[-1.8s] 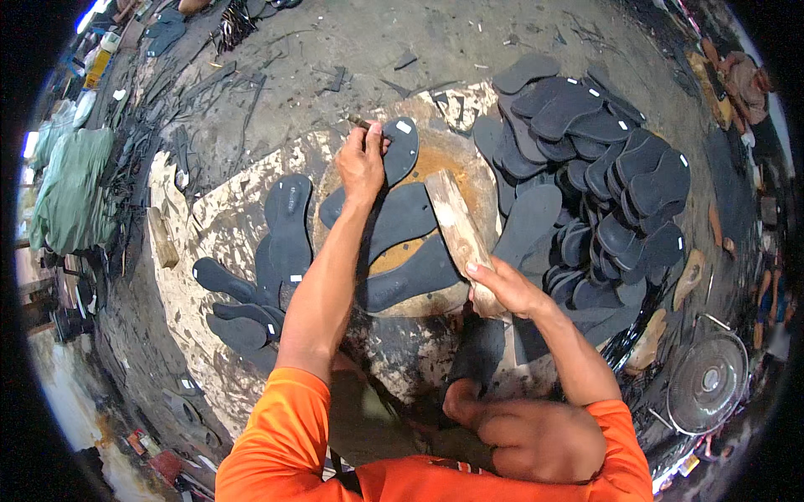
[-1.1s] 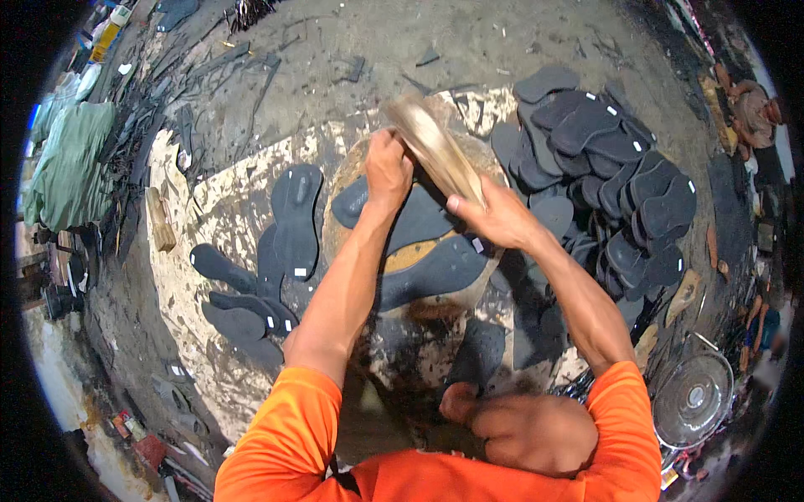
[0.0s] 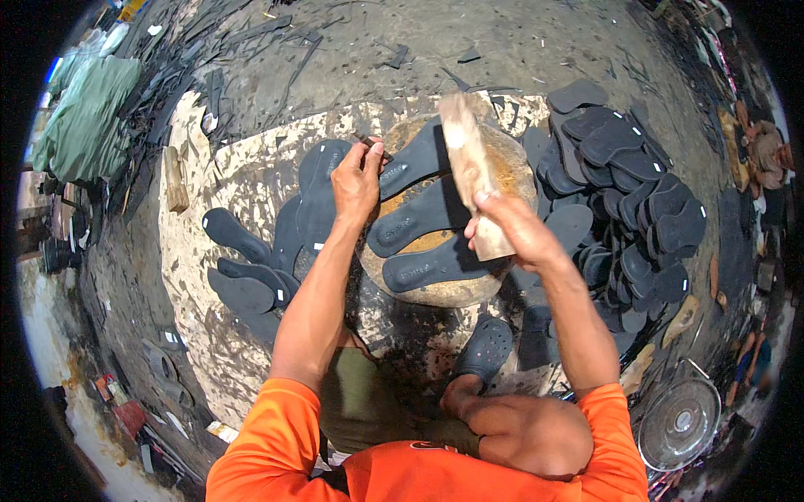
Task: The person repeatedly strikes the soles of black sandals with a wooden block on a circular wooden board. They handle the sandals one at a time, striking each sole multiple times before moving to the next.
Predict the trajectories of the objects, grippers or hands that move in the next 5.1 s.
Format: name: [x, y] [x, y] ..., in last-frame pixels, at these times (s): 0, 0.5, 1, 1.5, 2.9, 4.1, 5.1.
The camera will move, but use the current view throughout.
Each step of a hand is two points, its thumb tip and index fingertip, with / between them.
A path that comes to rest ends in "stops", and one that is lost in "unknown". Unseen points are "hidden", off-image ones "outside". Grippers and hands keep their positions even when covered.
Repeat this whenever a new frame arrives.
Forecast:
wooden block: [474, 176] [438, 172] [467, 192] [434, 199] [700, 308] [436, 237] [504, 267]
small metal hole punch: [373, 146] [387, 150] [384, 160] hidden [374, 187] hidden [400, 235]
left hand: [377, 146]/[376, 148] [388, 156]/[382, 148] [394, 167]/[391, 166] [405, 183]/[403, 174] [385, 201]/[381, 195] [408, 223]/[407, 212] [404, 234]/[405, 233]
right hand: [479, 192]/[469, 208] [441, 206]/[443, 212] [473, 211]/[461, 227] [449, 234]/[457, 230] [695, 293]/[655, 168] [457, 283]/[467, 260] [510, 292]/[484, 298]

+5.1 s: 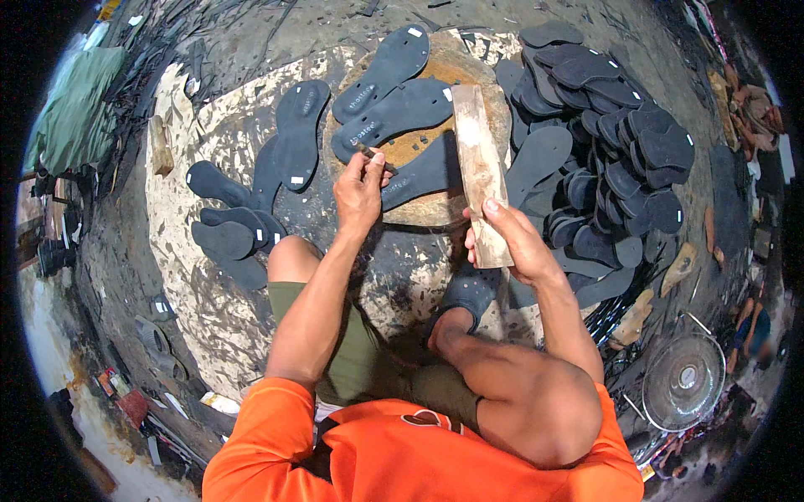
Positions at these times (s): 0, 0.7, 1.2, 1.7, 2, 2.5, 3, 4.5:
wooden block: [481, 176] [460, 207] [458, 212] [444, 214] [460, 220] [535, 153] [493, 126] [518, 132]
small metal hole punch: [376, 158] [378, 160] [387, 176] [361, 172] [346, 171] [402, 174] [454, 179] [491, 180]
black sandal sole: [392, 117] [392, 117] [392, 117] [392, 117] [392, 117] [392, 117] [392, 65] hidden
black sandal sole: [421, 173] [421, 173] [421, 173] [421, 173] [421, 173] [455, 160] [397, 60] hidden
black sandal sole: [299, 133] [299, 133] [299, 133] [299, 133] [299, 133] [299, 133] hidden [288, 113]
left hand: [379, 155]/[381, 157] [376, 166]/[377, 159] [398, 185]/[395, 178] [411, 194]/[410, 183] [369, 172]/[378, 175] [403, 190]/[406, 147] [366, 112]/[362, 63] [318, 133]/[309, 91]
right hand: [489, 199]/[464, 213] [466, 230]/[454, 242] [466, 232]/[456, 244] [467, 248]/[476, 232] [466, 242]/[460, 243] [501, 187]/[510, 171] [474, 152]/[483, 143] [506, 154]/[500, 158]

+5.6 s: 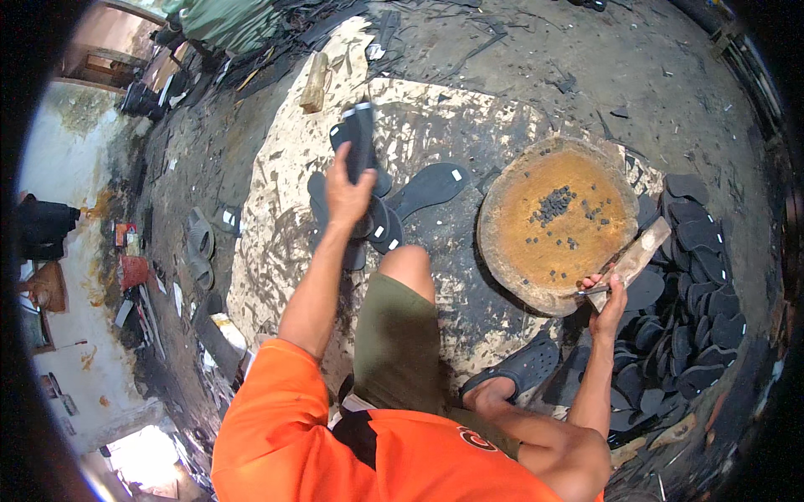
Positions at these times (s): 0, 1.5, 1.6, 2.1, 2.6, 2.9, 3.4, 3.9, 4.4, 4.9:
wooden block: [628, 261] [629, 262] [628, 262] [621, 259] [615, 273] [613, 273] [590, 297] [591, 299] [644, 430] [582, 304]
small metal hole punch: [590, 291] [591, 288] [586, 290] [572, 281] [563, 277] [557, 275] [576, 237] [576, 236] [588, 260] [573, 195]
black sandal sole: [363, 141] [368, 171] [356, 167] [574, 179] [562, 174] stops
black sandal sole: [358, 141] [363, 169] [351, 165] [574, 173] [553, 221] stops
black sandal sole: [353, 142] [356, 167] [345, 162] [563, 162] [556, 263] [543, 266] stops
left hand: [371, 171]/[347, 144] [350, 201]/[334, 164] [347, 204]/[335, 165] [532, 191]/[557, 163] [532, 297]/[553, 275] [557, 294]/[556, 284] [582, 244]/[576, 240] [582, 245]/[576, 240] [578, 268]/[581, 257] [580, 201]/[574, 200]
right hand: [617, 275]/[607, 270] [612, 274]/[601, 270] [609, 274]/[599, 273] [599, 269]/[597, 262] [586, 296]/[602, 283] [583, 303]/[597, 288] [578, 315]/[574, 310] [581, 316]/[576, 309] [620, 363]/[633, 335] [577, 322]/[564, 316]

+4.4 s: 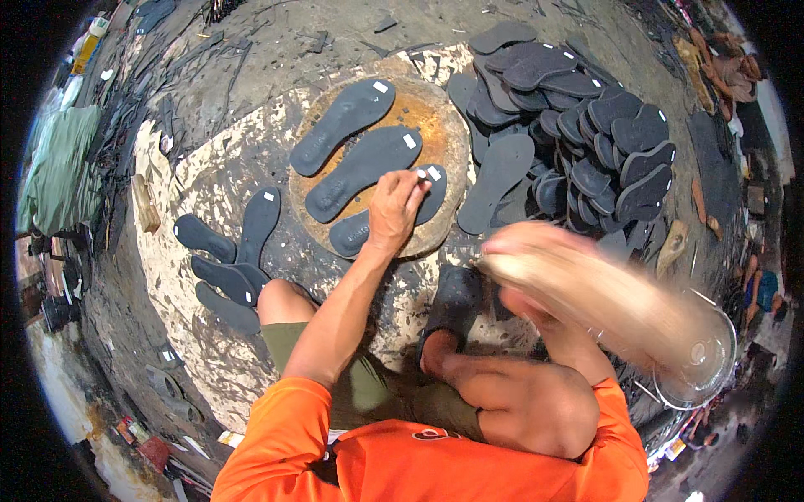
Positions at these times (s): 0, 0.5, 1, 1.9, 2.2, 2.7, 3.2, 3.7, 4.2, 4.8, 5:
wooden block: [597, 301] [450, 218] [592, 96] [427, 180] [437, 99] [408, 127] [395, 112] [379, 82] [352, 140] [380, 113] [457, 28]
small metal hole punch: [422, 177] [361, 135] [368, 132] [341, 93] [346, 92] [334, 94] [332, 142] [293, 138] [313, 137] [304, 146] [308, 148]
left hand: [419, 190]/[413, 180] [369, 135]/[369, 137] [381, 141]/[377, 140] [350, 91]/[352, 93] [358, 95]/[355, 96] [343, 98]/[344, 98] [336, 138]/[345, 137] [296, 136]/[301, 137] [312, 146]/[306, 140] [315, 148]/[314, 147] [317, 150]/[314, 149]
right hand: [502, 257]/[502, 216] [454, 239]/[446, 239] [606, 122]/[548, 106] [435, 198]/[431, 211] [453, 137]/[441, 152] [411, 143]/[408, 162] [394, 139]/[390, 143] [390, 96]/[386, 130] [365, 168]/[378, 179] [392, 134]/[386, 159] [455, 9]/[414, 39]

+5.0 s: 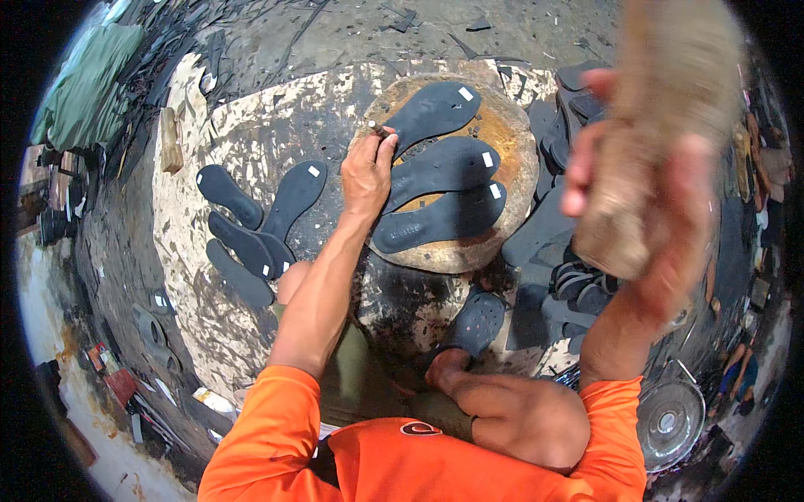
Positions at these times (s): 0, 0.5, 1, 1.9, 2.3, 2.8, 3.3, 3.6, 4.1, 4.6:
wooden block: [653, 132] [446, 158] [467, 176] [461, 215] [470, 212] [457, 200] [501, 224] [629, 384] [463, 257] [496, 228]
small metal hole punch: [382, 132] [396, 138] [372, 158] [358, 160] [388, 174] [404, 169] [394, 195] [413, 198] [396, 220] [408, 220]
left hand: [392, 138]/[387, 134] [390, 149]/[389, 141] [377, 158]/[381, 157] [367, 159]/[373, 157] [399, 184]/[396, 178] [400, 189]/[398, 180] [405, 204]/[402, 199] [411, 214]/[409, 204] [407, 220]/[406, 217] [418, 233]/[414, 225]
right hand: [684, 140]/[586, 95] [456, 192]/[450, 203] [473, 201]/[459, 214] [467, 236]/[456, 243] [478, 232]/[461, 243] [460, 263]/[454, 260] [510, 261]/[483, 265] [528, 339]/[527, 271] [468, 283]/[459, 277] [503, 278]/[485, 267]

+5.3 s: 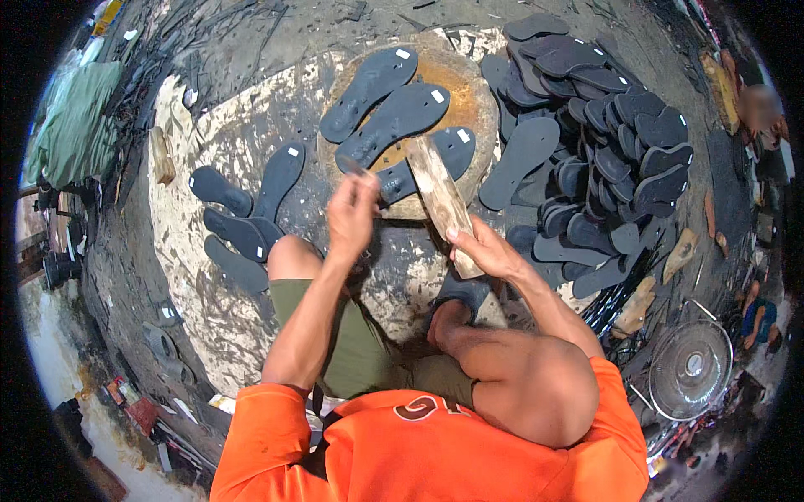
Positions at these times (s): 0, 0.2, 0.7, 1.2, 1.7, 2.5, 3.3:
wooden block: [443, 205] [450, 183] [491, 121] stops
small metal hole punch: [362, 176] hidden hidden hidden [465, 170] [475, 169] [474, 169]
black sandal sole: [367, 92] [367, 92] [367, 92] [520, 61] hidden hidden hidden
black sandal sole: [392, 123] [392, 123] [427, 131] [557, 59] hidden hidden hidden
black sandal sole: [415, 172] [415, 172] [414, 128] [528, 50] hidden hidden hidden
black sandal sole: [278, 181] [278, 181] [278, 181] [278, 181] [276, 188] [282, 130] [271, 115]
black sandal sole: [221, 190] [221, 190] [221, 190] [221, 190] [221, 190] [204, 171] [204, 170]
black sandal sole: [236, 233] [236, 233] [236, 233] [236, 233] [236, 233] [213, 214] [224, 261]
left hand: [374, 194]/[377, 197] [433, 239]/[431, 216] [380, 170]/[379, 127] [484, 107]/[474, 46] [309, 163]/[286, 149] [215, 219]/[211, 211] [226, 281]/[227, 255]
right hand: [449, 242]/[453, 230] [446, 228]/[466, 190] [470, 152]/[482, 143] [465, 147]/[484, 136] [483, 144]/[486, 139] stops

